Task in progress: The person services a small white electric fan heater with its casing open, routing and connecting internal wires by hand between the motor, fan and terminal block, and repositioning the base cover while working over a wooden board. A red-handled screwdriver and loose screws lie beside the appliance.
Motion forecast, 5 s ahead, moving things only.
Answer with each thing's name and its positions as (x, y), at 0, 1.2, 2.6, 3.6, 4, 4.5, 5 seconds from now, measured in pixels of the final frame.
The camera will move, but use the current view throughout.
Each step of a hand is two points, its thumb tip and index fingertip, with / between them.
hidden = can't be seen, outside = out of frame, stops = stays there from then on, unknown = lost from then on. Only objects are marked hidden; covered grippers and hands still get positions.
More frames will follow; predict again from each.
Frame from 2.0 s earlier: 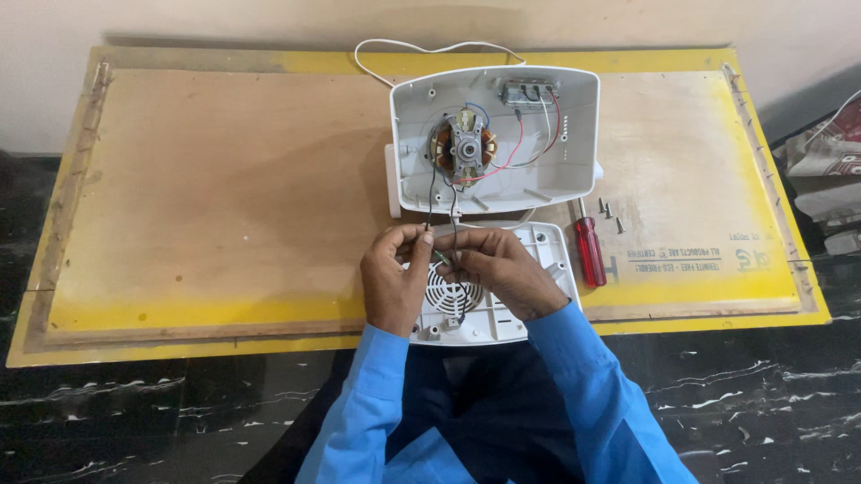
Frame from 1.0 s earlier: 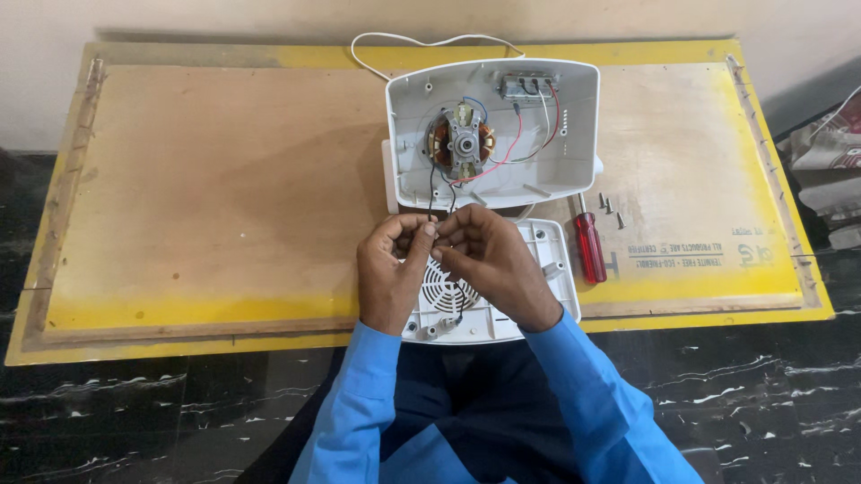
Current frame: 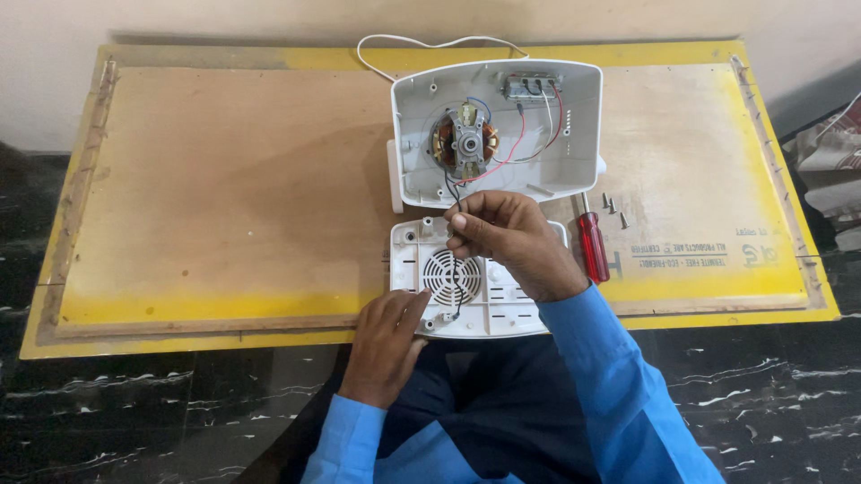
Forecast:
white vented base cover: (480, 280) (467, 241) (443, 232) (448, 238) stops
black wire with green connector: (451, 191) (434, 133) (397, 178) (403, 181) stops
left hand: (422, 344)/(425, 293) (417, 279)/(414, 260) stops
right hand: (460, 219)/(452, 224) (452, 173)/(447, 171) (431, 225)/(436, 232) (437, 228)/(438, 234) (436, 230)/(438, 234) stops

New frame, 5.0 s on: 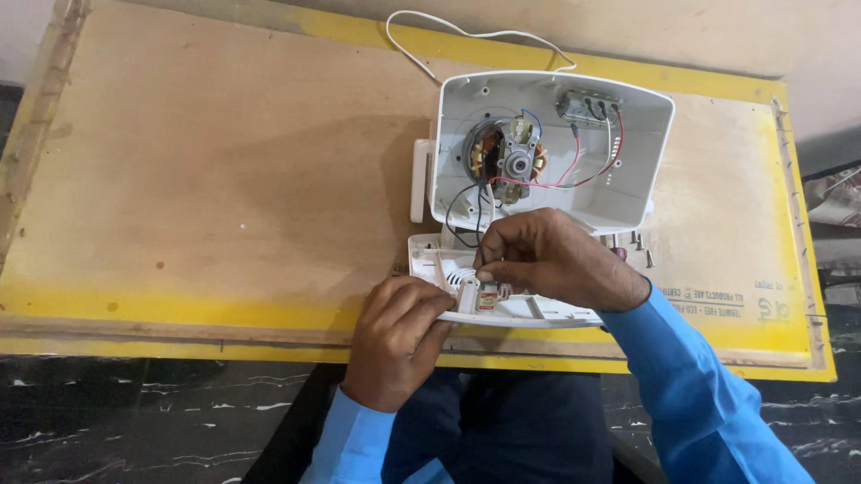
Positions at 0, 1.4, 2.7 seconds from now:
white vented base cover: (513, 297) (516, 289) (547, 290)
left hand: (449, 325)/(450, 302) (454, 337)/(453, 313) (439, 310)/(441, 265)
right hand: (482, 278)/(486, 277) (551, 239)/(542, 224) (643, 311)/(654, 286)

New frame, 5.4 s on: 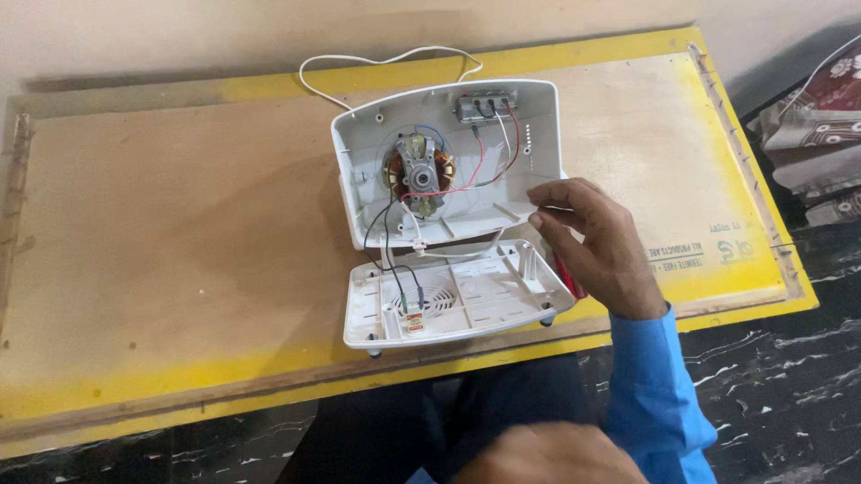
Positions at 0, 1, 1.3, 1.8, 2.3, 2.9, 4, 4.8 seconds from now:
red, white and black switch wires: (510, 152) (510, 152) (510, 152) (510, 152) (510, 152) (493, 126) (491, 130) (489, 136)
left hand: outside (350, 164)/(329, 122) (351, 162)/(331, 122) (354, 164)/(333, 122) (404, 110)/(405, 75) (450, 91)/(437, 90) (450, 92)/(434, 95) (444, 95)/(432, 97)
right hand: (536, 219)/(535, 194) (508, 148)/(510, 97) (501, 148)/(497, 124) (485, 150)/(486, 131) (494, 134)/(503, 109) (474, 114)/(479, 100) (472, 112)/(482, 111) (475, 123)/(484, 119)

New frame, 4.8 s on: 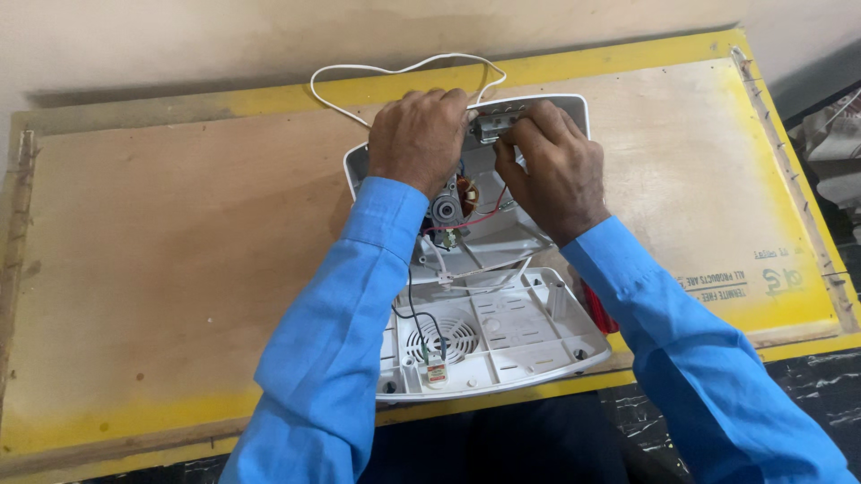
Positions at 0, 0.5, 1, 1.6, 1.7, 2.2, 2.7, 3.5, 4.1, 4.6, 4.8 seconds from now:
red, white and black switch wires: (513, 156) (516, 182) (520, 184) stops
right hand: (502, 148)/(513, 145) (514, 149)/(521, 135) (527, 156)/(527, 146) (526, 159)/(526, 157) (530, 155)/(525, 157) (534, 150)/(529, 148) (531, 159)/(528, 150) (531, 157)/(527, 154) (524, 168)/(528, 157) (524, 162)/(523, 163) (523, 163)/(525, 164)

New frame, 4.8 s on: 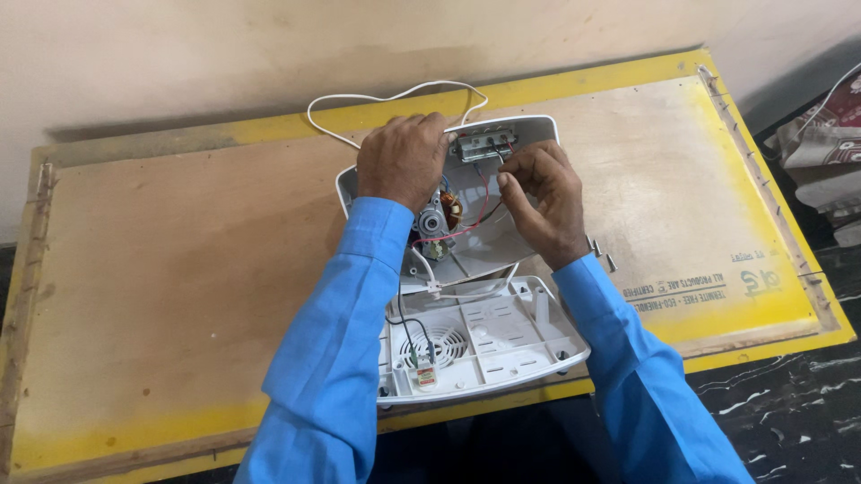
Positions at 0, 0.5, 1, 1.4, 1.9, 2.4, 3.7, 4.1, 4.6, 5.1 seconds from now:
right hand: (502, 177)/(504, 177) (494, 180)/(502, 173) (502, 180)/(508, 171) (505, 178)/(510, 172) (504, 185)/(510, 179) (508, 181)/(513, 181) (526, 179)/(511, 183) (540, 193)/(512, 185) (506, 191)/(508, 184) (508, 189)/(510, 185)

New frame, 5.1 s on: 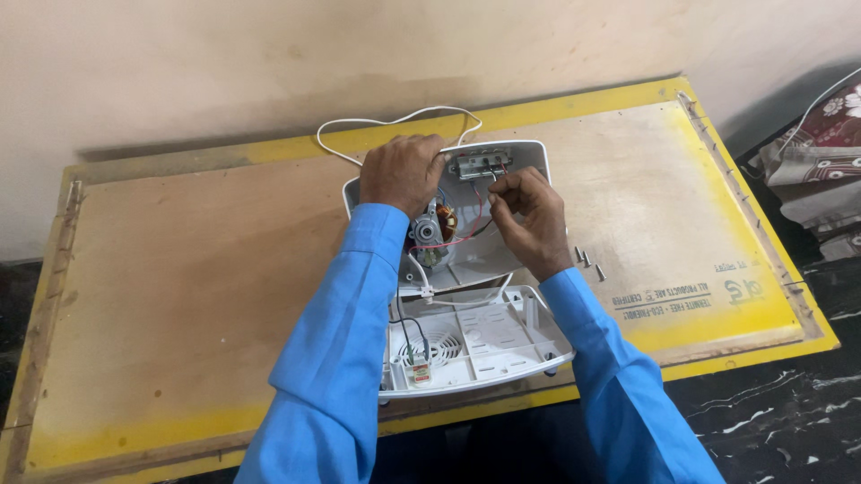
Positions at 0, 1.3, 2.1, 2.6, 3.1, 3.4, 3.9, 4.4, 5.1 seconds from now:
right hand: (493, 198)/(494, 194) (501, 190)/(494, 184) (494, 192)/(497, 188) (498, 190)/(497, 189) (495, 193)/(496, 190) (495, 191)/(496, 188) (475, 181)/(479, 173) (474, 177)/(478, 170) (467, 167)/(469, 163)

